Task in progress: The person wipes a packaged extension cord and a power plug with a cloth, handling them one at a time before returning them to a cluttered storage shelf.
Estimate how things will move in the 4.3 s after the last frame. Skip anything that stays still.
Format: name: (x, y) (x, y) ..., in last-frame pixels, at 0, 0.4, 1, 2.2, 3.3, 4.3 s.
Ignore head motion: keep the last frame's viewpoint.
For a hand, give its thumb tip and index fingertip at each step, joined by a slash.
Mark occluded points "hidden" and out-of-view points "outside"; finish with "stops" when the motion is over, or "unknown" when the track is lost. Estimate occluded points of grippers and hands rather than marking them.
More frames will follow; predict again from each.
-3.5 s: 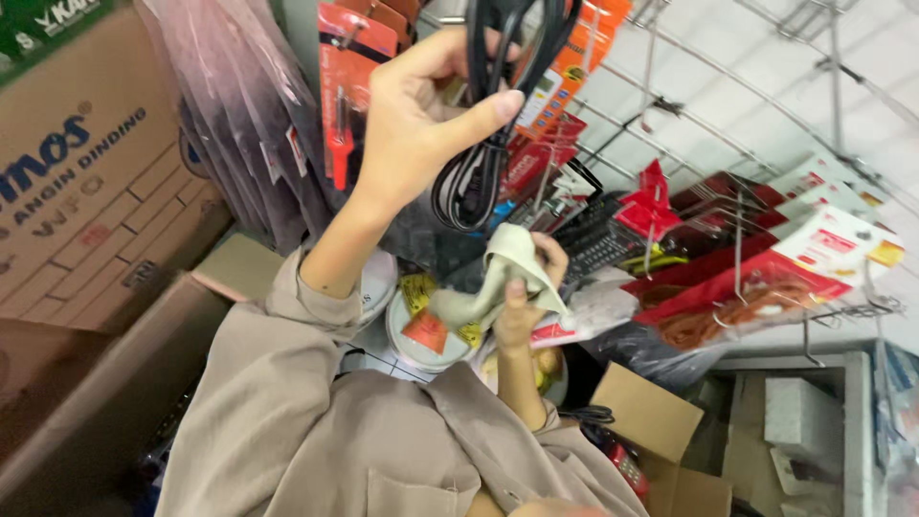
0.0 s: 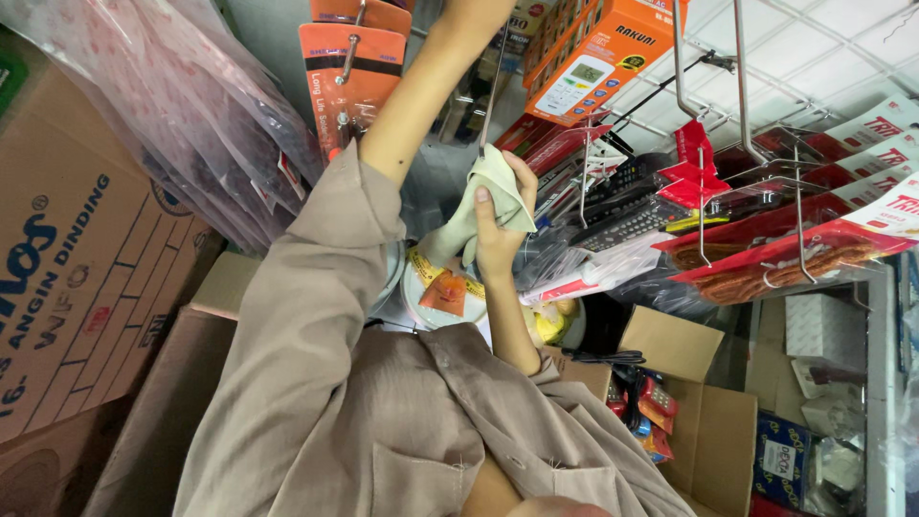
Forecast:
pale green cloth: (482, 201) (492, 213) (533, 327) (535, 445) (452, 398) (462, 379)
white bundled cord with plug: hidden hidden hidden hidden (333, 398) (342, 329)
right hand: (481, 187)/(507, 158) (490, 205)/(515, 178) (529, 322)/(548, 296) (531, 439)/(540, 408) (450, 386)/(461, 370) (488, 365)/(457, 359)

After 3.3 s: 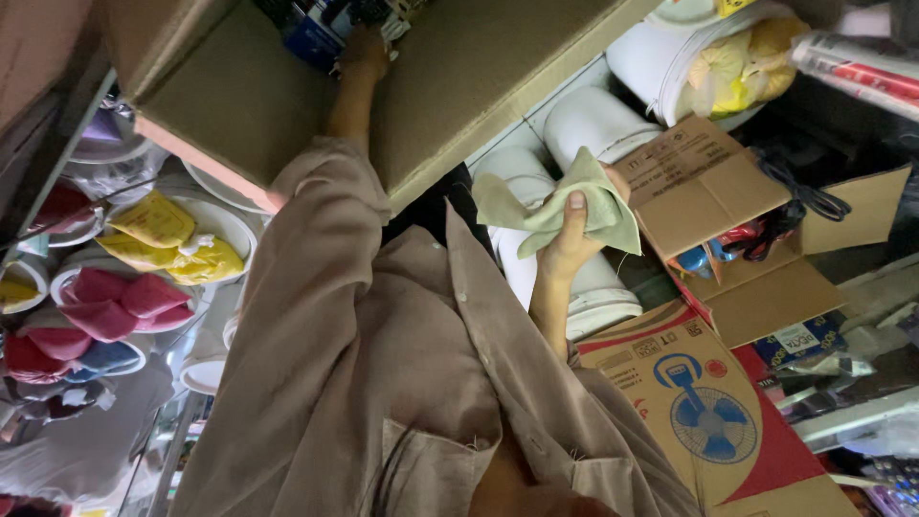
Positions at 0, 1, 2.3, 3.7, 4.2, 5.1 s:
pale green cloth: (567, 205) (599, 189) (624, 291) (553, 294) (567, 311) (568, 289)
white bundled cord with plug: (392, 29) outside (548, 279) (562, 283) (573, 304) (563, 274)
left hand: (391, 43)/(382, 15) outside (521, 303)/(501, 295) (534, 306)/(542, 292) (546, 329)/(559, 307) (544, 298)/(540, 285)
right hand: (577, 193)/(606, 172) (653, 202)/(614, 152) (666, 343)/(688, 274) (565, 291)/(560, 269) (569, 310)/(585, 275) (568, 282)/(573, 280)

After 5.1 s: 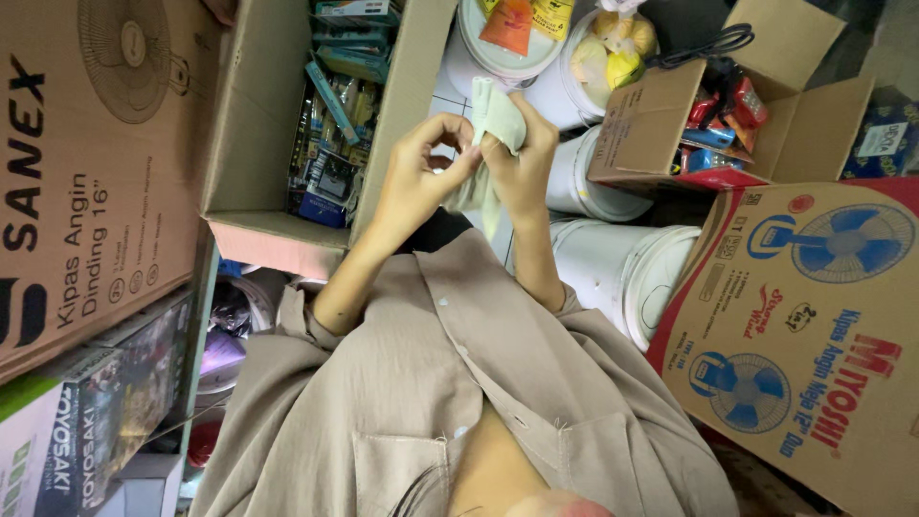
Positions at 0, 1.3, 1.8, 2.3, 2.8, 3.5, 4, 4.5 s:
pale green cloth: (497, 136) (494, 162) (496, 166) (497, 167) (501, 161) (459, 151) (466, 132) (490, 150)
white bundled cord with plug: (478, 122) (468, 117) (454, 100) (425, 99) (467, 87) (430, 74) (428, 68) (484, 112)
left hand: (478, 152)/(470, 147) (475, 138)/(475, 123) (456, 107)/(461, 88) (429, 104)/(432, 83) (472, 104)/(467, 84) (445, 89)/(438, 61) (434, 89)/(431, 63) (463, 125)/(481, 127)
right hand: (488, 128)/(495, 127) (468, 151)/(478, 137) (525, 143)/(477, 110) (550, 142)/(492, 119) (506, 184)/(573, 118) (437, 151)/(476, 107) (486, 128)/(481, 85) (512, 134)/(507, 99)

